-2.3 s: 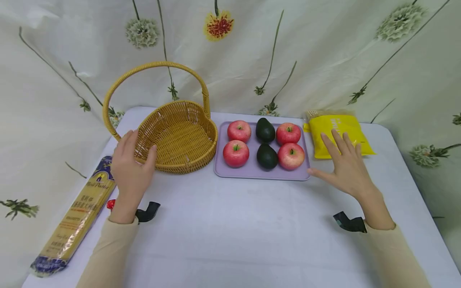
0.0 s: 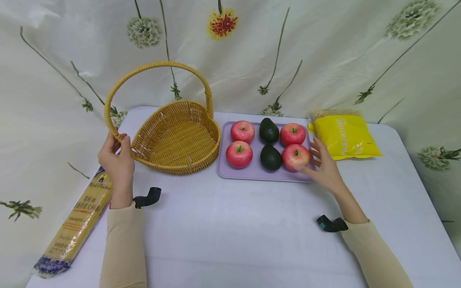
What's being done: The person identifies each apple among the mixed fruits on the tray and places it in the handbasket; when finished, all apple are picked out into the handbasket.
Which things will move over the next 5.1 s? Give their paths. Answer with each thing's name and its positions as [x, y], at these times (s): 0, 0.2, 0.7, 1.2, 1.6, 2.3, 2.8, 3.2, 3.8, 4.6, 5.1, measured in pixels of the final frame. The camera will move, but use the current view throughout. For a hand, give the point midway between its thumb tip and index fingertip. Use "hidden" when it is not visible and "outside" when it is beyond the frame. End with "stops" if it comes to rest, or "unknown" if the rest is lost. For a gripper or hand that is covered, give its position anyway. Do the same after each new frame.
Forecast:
red apple: [295, 158] [295, 158] [295, 158] [295, 157] [299, 156] [283, 139] [236, 129] [198, 129] [173, 129] [165, 133] [165, 136]
right hand: [296, 151] [293, 153] [289, 155] [289, 156] [293, 155] [277, 137] [231, 128] [192, 127] [166, 127] [159, 131] [162, 132]

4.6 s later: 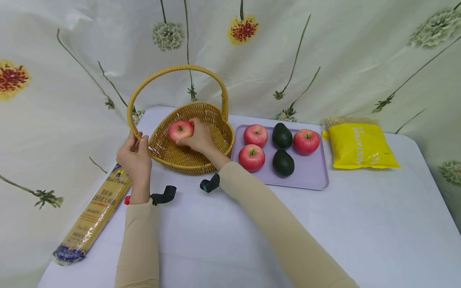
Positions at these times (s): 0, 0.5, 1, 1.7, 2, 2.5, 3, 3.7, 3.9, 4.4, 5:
right hand: [175, 131] [177, 132] [177, 130] [210, 128] [233, 131] [249, 140] [249, 144] [245, 149] [244, 150] [242, 154] [243, 154]

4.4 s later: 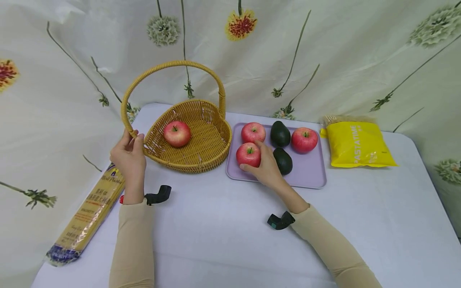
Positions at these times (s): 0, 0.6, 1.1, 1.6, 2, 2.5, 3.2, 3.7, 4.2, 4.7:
red apple: [249, 156] [249, 156] [248, 156] [251, 148] [242, 133] [211, 124] [197, 121] stops
right hand: [239, 152] [241, 153] [240, 152] [244, 144] [233, 129] [204, 120] [189, 119] stops

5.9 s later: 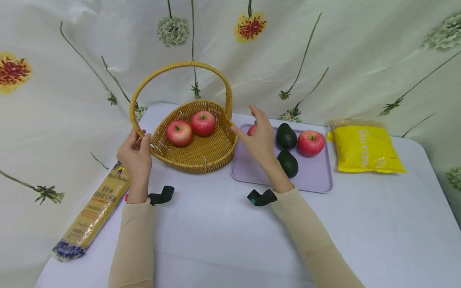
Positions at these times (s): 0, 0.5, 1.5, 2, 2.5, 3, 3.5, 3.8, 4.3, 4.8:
red apple: [252, 131] [252, 131] [252, 131] [252, 131] [252, 131] [257, 136] [257, 136] [259, 130] [245, 125] [207, 135]
right hand: [232, 116] [248, 117] [249, 123] [248, 127] [249, 129] [251, 132] [250, 132] [252, 127] [236, 120] [197, 132]

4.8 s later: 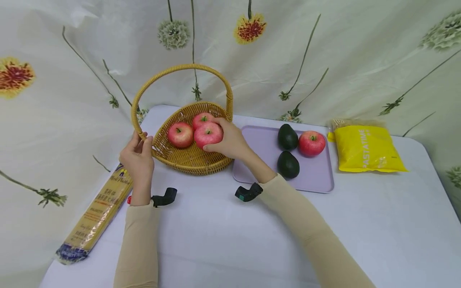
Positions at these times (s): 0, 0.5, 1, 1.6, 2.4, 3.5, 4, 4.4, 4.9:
red apple: [208, 137] [190, 147] [186, 151] stops
right hand: [199, 133] [180, 145] [176, 149] [177, 150] [177, 150] [196, 151] [245, 142] [283, 131] [308, 123]

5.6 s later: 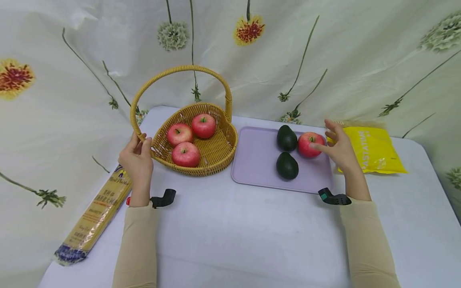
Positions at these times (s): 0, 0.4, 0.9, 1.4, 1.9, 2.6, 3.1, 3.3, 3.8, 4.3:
red apple: [310, 145] [310, 145] [310, 145] [311, 145] [311, 145] [307, 136] [269, 133] [251, 132] [219, 133] [205, 137]
right hand: [309, 131] [306, 135] [304, 138] [303, 140] [304, 140] [300, 131] [262, 129] [244, 129] [211, 130] [199, 135]

